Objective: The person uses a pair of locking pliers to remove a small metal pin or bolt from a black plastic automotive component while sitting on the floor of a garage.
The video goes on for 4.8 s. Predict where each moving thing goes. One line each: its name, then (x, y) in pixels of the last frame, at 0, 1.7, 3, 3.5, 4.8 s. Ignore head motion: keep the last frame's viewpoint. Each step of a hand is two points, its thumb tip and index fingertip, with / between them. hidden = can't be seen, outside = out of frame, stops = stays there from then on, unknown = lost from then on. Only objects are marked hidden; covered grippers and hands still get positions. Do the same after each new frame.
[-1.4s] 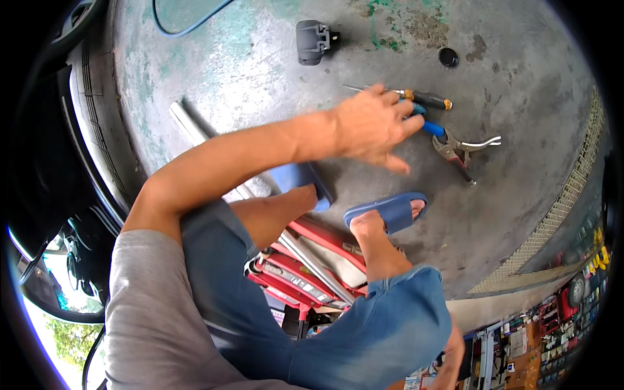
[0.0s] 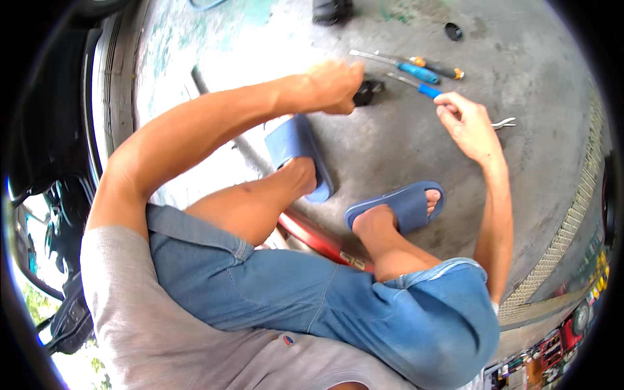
black plastic automotive component: (365, 93) (407, 83) (417, 139) (411, 143) (407, 149)
locking pliers: (499, 125) (471, 158) (472, 190) stops
left hand: (341, 96)/(345, 79) (385, 116)/(415, 61) (395, 165)/(429, 118) (391, 169)/(424, 122) (403, 183)/(411, 134)
right hand: (441, 110)/(442, 105) (464, 178)/(483, 148) (452, 162)/(463, 139) (440, 158)/(464, 120) (428, 156)/(455, 117)

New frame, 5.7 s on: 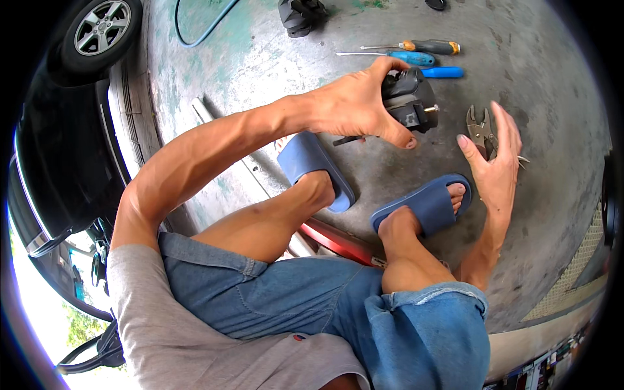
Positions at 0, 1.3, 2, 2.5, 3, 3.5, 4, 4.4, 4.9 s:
black plastic automotive component: (408, 99) (392, 84) (397, 90) (400, 90) (390, 68) (381, 64) (388, 62) (399, 64) (401, 62)
locking pliers: (483, 138) (495, 154) (532, 175) (514, 164) (528, 168) (430, 148) (426, 146) (428, 145) (431, 144)
left hand: (409, 147)/(398, 78) (407, 129)/(382, 63) (397, 131)/(383, 66) (399, 131)/(392, 60) (390, 106)/(378, 33) (378, 99)/(371, 30) (381, 98)/(369, 24) (391, 101)/(382, 22) (390, 93)/(383, 16)
right hand: (466, 137)/(498, 104) (487, 168)/(514, 135) (524, 185)/(522, 149) (502, 167)/(508, 140) (514, 167)/(499, 131) (409, 171)/(416, 165) (418, 181)/(419, 151) (420, 178)/(425, 141) (416, 180)/(426, 142)

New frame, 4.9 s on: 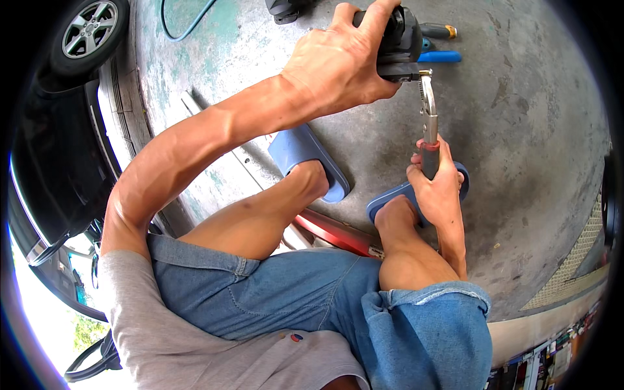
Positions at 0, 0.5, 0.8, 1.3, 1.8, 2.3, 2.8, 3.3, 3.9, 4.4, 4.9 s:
black plastic automotive component: (399, 44) (399, 47) (403, 50) (400, 48) (397, 50) (346, 65) (337, 68) (317, 71) stops
locking pliers: (430, 133) (430, 134) (431, 134) (430, 133) (429, 134) (459, 140) (474, 124) (511, 128) (507, 132) (512, 138) (515, 132)
left hand: (387, 78)/outside (384, 82)/(382, 1) (387, 85)/(389, 3) (385, 85)/(383, 4) (382, 85)/(382, 5) (343, 94)/(346, 45) (331, 89)/(331, 40) (436, 178)/(426, 162) (425, 177)/(427, 163) (445, 193)/(426, 198) (425, 171)/(411, 165)
right hand: (415, 170)/(424, 130) (416, 164)/(426, 133) (415, 161)/(424, 137) (412, 154)/(423, 142) (412, 150)/(424, 147) (435, 155)/(430, 140) (467, 124)/(452, 105) (491, 119)/(495, 91) (468, 131)/(493, 87) (474, 145)/(491, 91) (468, 132)/(499, 84)

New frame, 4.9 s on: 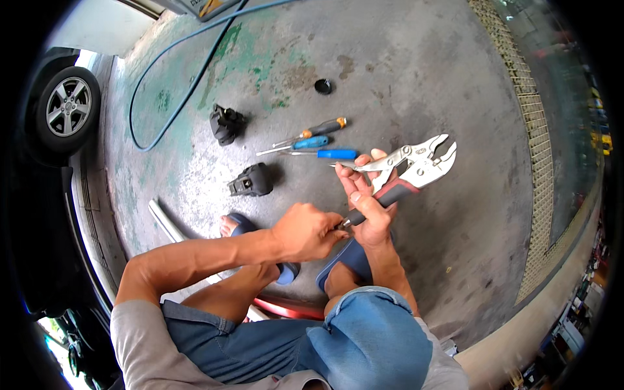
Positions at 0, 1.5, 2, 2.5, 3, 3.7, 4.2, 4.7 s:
black plastic automotive component: (253, 180) (253, 180) (253, 180) (253, 180) (253, 180) (253, 180) (259, 176) (257, 157)
locking pliers: (399, 177) (401, 166) (397, 166) (376, 169) (364, 172) (338, 206) (329, 204) (328, 204)
left hand: (340, 236)/(331, 235) (352, 223)/(349, 230) (347, 226)/(338, 218) (342, 234)/(337, 241) (334, 246)/(321, 244) (251, 207)/(248, 159) (263, 198)/(252, 166) (263, 165)/(268, 156)
right hand: (357, 196)/(374, 150) (366, 181)/(381, 139) (361, 185)/(377, 143) (348, 187)/(356, 148) (337, 201)/(339, 158) (331, 234)/(316, 202) (323, 237)/(308, 206) (325, 239)/(307, 205)

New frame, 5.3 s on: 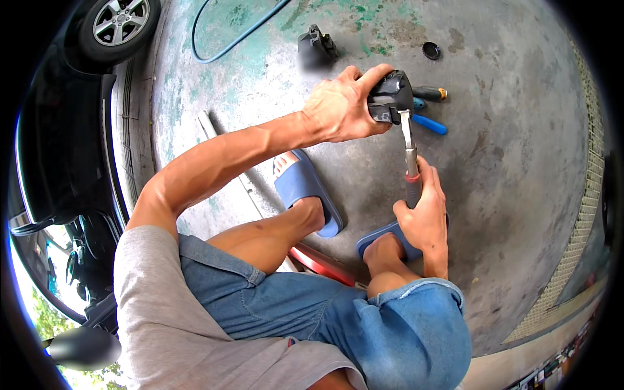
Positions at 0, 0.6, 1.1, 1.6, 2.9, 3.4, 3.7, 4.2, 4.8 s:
black plastic automotive component: (390, 97) (398, 87) (403, 88) (414, 87) (420, 99) (407, 116) (408, 117) (413, 101) (402, 103)
locking pliers: (411, 166) (414, 166) (413, 166) (420, 163) (421, 173) (417, 181) (416, 181) (417, 177) (409, 168)
left hand: (385, 127)/(388, 71) (384, 112)/(405, 54) (385, 111)/(410, 56) (393, 111)/(422, 59) (400, 132)/(437, 64) (392, 143)/(418, 93) (390, 144)/(421, 94) (393, 124)/(427, 76) (380, 124)/(406, 72)
right hand: (404, 200)/(414, 157) (403, 201)/(414, 159) (401, 198)/(412, 162) (395, 179)/(413, 160) (397, 181)/(412, 175) (399, 190)/(409, 181) (399, 190)/(410, 181) (399, 188)/(410, 180) (394, 185)/(405, 181)

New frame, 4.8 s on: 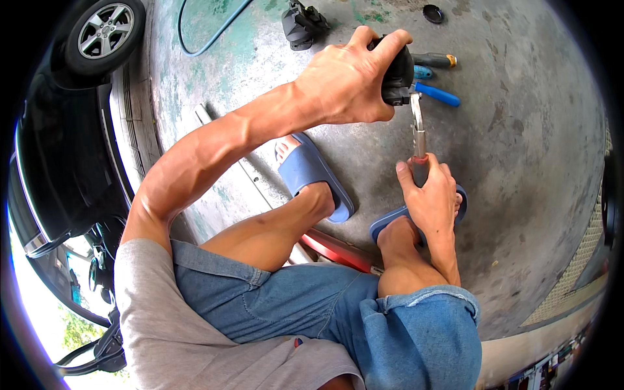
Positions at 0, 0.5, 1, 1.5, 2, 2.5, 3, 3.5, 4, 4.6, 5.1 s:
black plastic automotive component: (397, 74) (361, 94) (341, 55) (387, 32) (383, 38) (365, 43) (370, 43) (370, 46) (370, 68) stops
locking pliers: (419, 146) (389, 139) (383, 113) (396, 104) (390, 103) (374, 100) (378, 101) (377, 104) (384, 115) (424, 152) (413, 155)
left hand: (381, 100)/(405, 38) (357, 116)/(365, 68) (352, 204)/(350, 194) (382, 172)/(367, 167) (377, 174)/(374, 178) (372, 170)/(369, 177) (372, 167)/(362, 179) (368, 169)/(357, 184) (363, 172)/(352, 189) (373, 202)/(370, 200) (397, 223)/(379, 213)
right hand: (404, 166)/(416, 161) (384, 166)/(394, 163) (366, 138)/(375, 134) (373, 109)/(375, 107) (363, 117)/(377, 107) (383, 111)/(369, 111) (369, 149)/(370, 135) (379, 149)/(380, 138) (383, 158)/(382, 149) (416, 151)/(410, 132) (403, 160)/(400, 134)

